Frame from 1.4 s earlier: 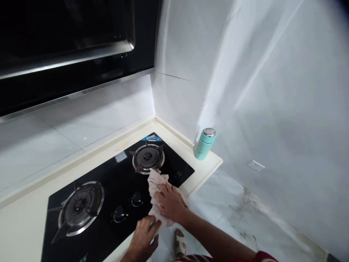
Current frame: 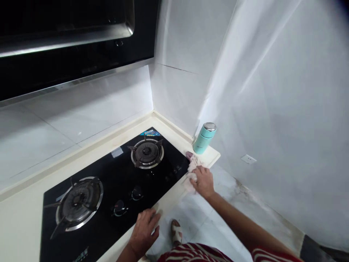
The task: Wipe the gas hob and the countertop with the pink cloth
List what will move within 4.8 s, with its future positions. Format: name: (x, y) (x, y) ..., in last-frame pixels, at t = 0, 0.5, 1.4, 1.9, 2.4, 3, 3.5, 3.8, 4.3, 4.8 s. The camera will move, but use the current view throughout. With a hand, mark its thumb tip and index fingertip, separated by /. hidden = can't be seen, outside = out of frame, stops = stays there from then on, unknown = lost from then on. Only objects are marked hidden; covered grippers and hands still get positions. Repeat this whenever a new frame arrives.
pink cloth: (193, 170) (178, 180) (150, 179) (194, 174) (183, 184) (167, 202) (115, 247) (113, 252) (184, 186) (125, 246)
left hand: (154, 225)/(160, 217) (154, 228)/(160, 217) (158, 230)/(161, 216) (157, 229)/(161, 217) (157, 228)/(160, 217) (111, 261)/(115, 246) outside outside outside outside
right hand: (191, 179)/(191, 174) (179, 177)/(174, 163) (144, 185)/(136, 180) (196, 181)/(193, 173) (179, 194)/(181, 186) (167, 196)/(168, 183) outside/(102, 248) outside (180, 189)/(187, 180) outside/(120, 256)

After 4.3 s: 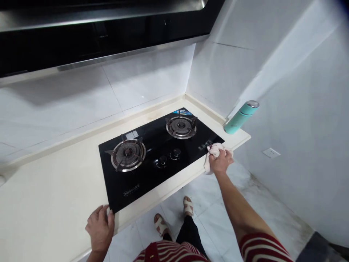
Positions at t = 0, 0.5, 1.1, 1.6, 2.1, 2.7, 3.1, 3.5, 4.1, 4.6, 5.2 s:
pink cloth: (215, 154) (163, 189) (195, 170) (165, 187) (153, 182) (155, 198) (174, 156) (161, 146) (163, 149) (152, 142) (154, 161)
right hand: (211, 156)/(218, 150) (161, 210)/(160, 194) (192, 174)/(196, 166) (168, 190)/(166, 179) (147, 186)/(146, 174) (155, 203)/(151, 193) (175, 148)/(182, 139) (163, 150)/(164, 143) (172, 155)/(165, 148) (154, 147)/(153, 142) (153, 161)/(151, 155)

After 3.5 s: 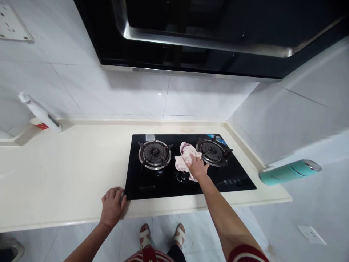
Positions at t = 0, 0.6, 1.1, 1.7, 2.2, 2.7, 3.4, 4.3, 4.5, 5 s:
pink cloth: (188, 159) (188, 163) (179, 151) (176, 169) (192, 162) (210, 172) (169, 193) (186, 194) (195, 195) (203, 180)
right hand: (189, 164)/(191, 157) (195, 173)/(190, 163) (180, 157)/(180, 151) (175, 169)/(175, 162) (195, 162)/(195, 157) (211, 171)/(207, 167) (168, 203)/(167, 192) (182, 201)/(183, 187) (199, 194)/(201, 185) (199, 184)/(201, 174)

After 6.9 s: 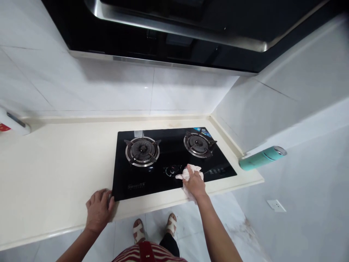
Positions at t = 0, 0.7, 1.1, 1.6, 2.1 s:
pink cloth: (190, 178) (176, 186) (207, 182) (167, 190) (190, 149)
right hand: (185, 179)/(189, 165) (171, 195)/(168, 178) (206, 177)/(213, 168) (160, 198)/(163, 186) (195, 152)/(203, 144)

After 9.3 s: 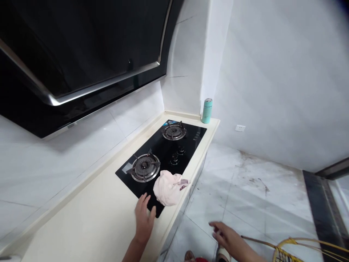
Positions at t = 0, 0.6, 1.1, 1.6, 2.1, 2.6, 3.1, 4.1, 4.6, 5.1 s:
pink cloth: (170, 188) (169, 193) (165, 140) (167, 150) (168, 167) (182, 190) (166, 153) (180, 144) (200, 150) (164, 208)
left hand: (151, 208)/(149, 197) (127, 213)/(124, 208) (126, 216)/(124, 210) (126, 216)/(124, 210) (127, 215)/(124, 211) (127, 214)/(124, 210) (127, 215)/(124, 210) (127, 215)/(124, 210) stops
right hand: (213, 234)/(207, 226) (166, 210)/(159, 195) (162, 138)/(166, 134) (159, 150)/(162, 145) (166, 172)/(162, 166) (181, 168)/(179, 173) (167, 157)/(163, 150) (180, 143)/(178, 140) (198, 153)/(200, 146) (170, 223)/(165, 209)

